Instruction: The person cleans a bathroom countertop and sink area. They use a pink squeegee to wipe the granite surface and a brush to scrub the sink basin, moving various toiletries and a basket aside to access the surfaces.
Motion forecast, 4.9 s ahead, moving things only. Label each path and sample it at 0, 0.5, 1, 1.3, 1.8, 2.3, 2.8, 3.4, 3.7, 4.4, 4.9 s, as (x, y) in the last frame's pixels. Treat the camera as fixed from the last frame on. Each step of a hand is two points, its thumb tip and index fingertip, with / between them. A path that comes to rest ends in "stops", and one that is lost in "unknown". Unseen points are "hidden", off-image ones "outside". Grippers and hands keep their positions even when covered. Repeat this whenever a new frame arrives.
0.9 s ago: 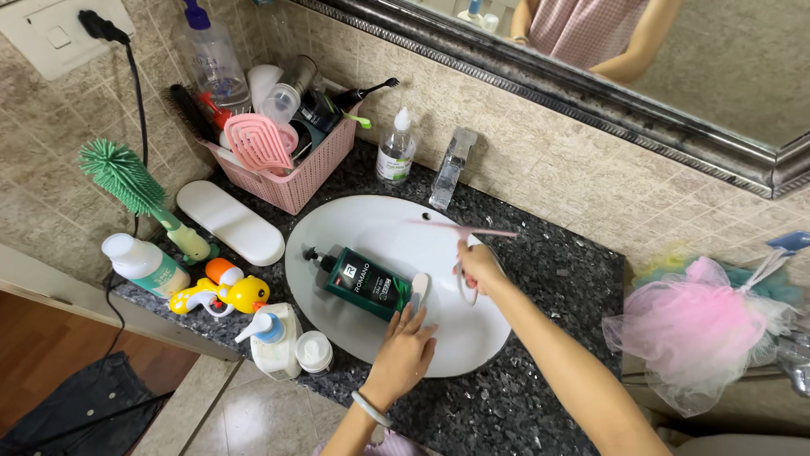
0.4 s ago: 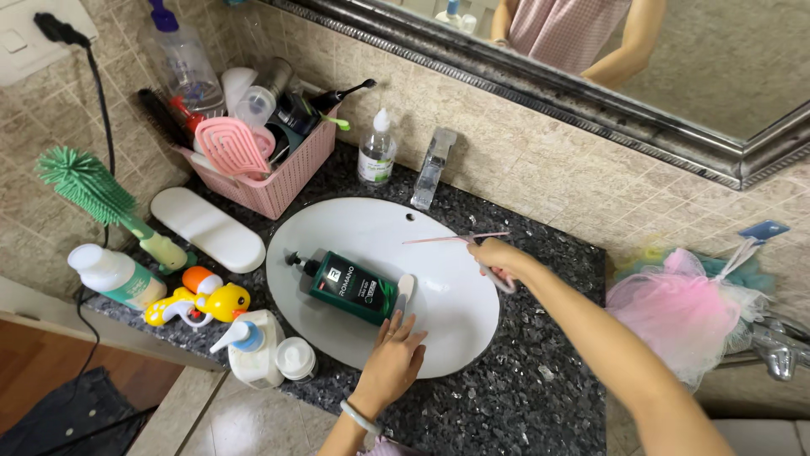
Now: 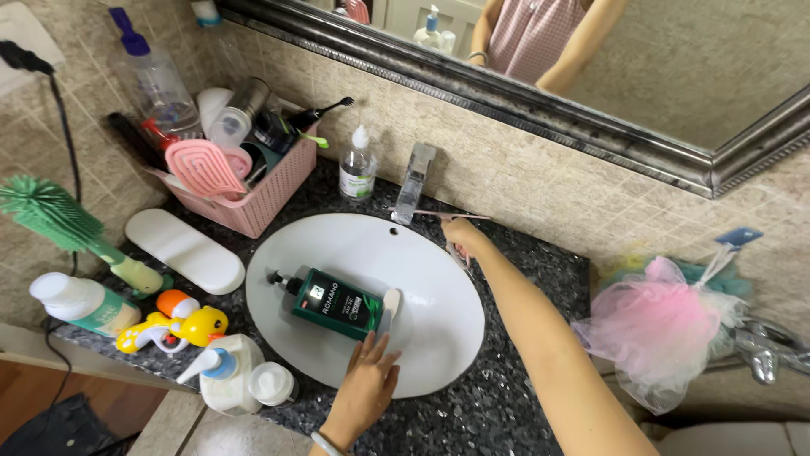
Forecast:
pink squeegee: (452, 224) (506, 267) (531, 286) (433, 302) (536, 351) (529, 360) stops
green Romano pump bottle: (334, 303) (334, 303) (334, 303) (334, 303) (334, 303) (334, 303) (322, 301) (420, 266) (541, 249) (604, 229) (615, 228)
left hand: (395, 362)/(398, 346) (425, 361)/(428, 344) (423, 358)/(427, 342) (390, 345)/(367, 311) (411, 362)/(407, 339) (379, 398)/(382, 379) (357, 408)/(361, 387) (422, 358)/(408, 323) (452, 365)/(443, 326) (432, 356)/(428, 328) (306, 421)/(292, 401)
right hand: (440, 212)/(445, 230) (502, 265)/(513, 286) (511, 297)/(505, 292) (446, 301)/(432, 305) (534, 357)/(536, 383) (410, 349)/(420, 304) (317, 329)/(316, 259) (412, 295)/(475, 240) (526, 254)/(614, 238) (572, 224)/(658, 240) (331, 361)/(343, 292)

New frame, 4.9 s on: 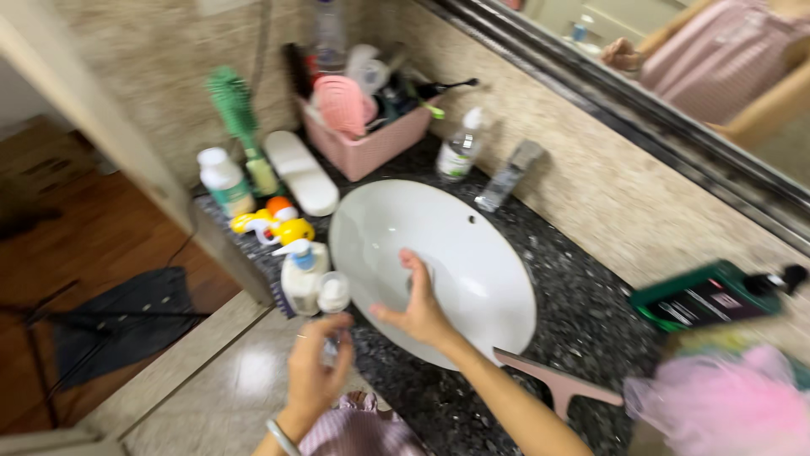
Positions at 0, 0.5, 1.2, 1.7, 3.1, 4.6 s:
white Cetaphil bottle with blue pump: (304, 276) (301, 283) (503, 250) (613, 252) stops
small dark bottle with white pump and clear cap: (334, 296) (334, 302) (637, 287) (654, 290) (652, 276) (652, 276)
white and grey scrub brush: (435, 292) (435, 292) (435, 292) (435, 292) (435, 292) (460, 256)
chrome faucet lever: (525, 156) (525, 156) (525, 156) (525, 156) (529, 157) (535, 176)
left hand: (349, 340)/(345, 318) (294, 322)/(306, 246) (500, 289)/(503, 221) (624, 285)/(594, 230) (520, 146)/(505, 144) (420, 293)/(425, 292)
right hand: (381, 306)/(412, 254) (323, 326)/(349, 287) (608, 281)/(645, 291) (623, 290)/(653, 311) (506, 244)/(501, 244) (456, 279)/(463, 277)

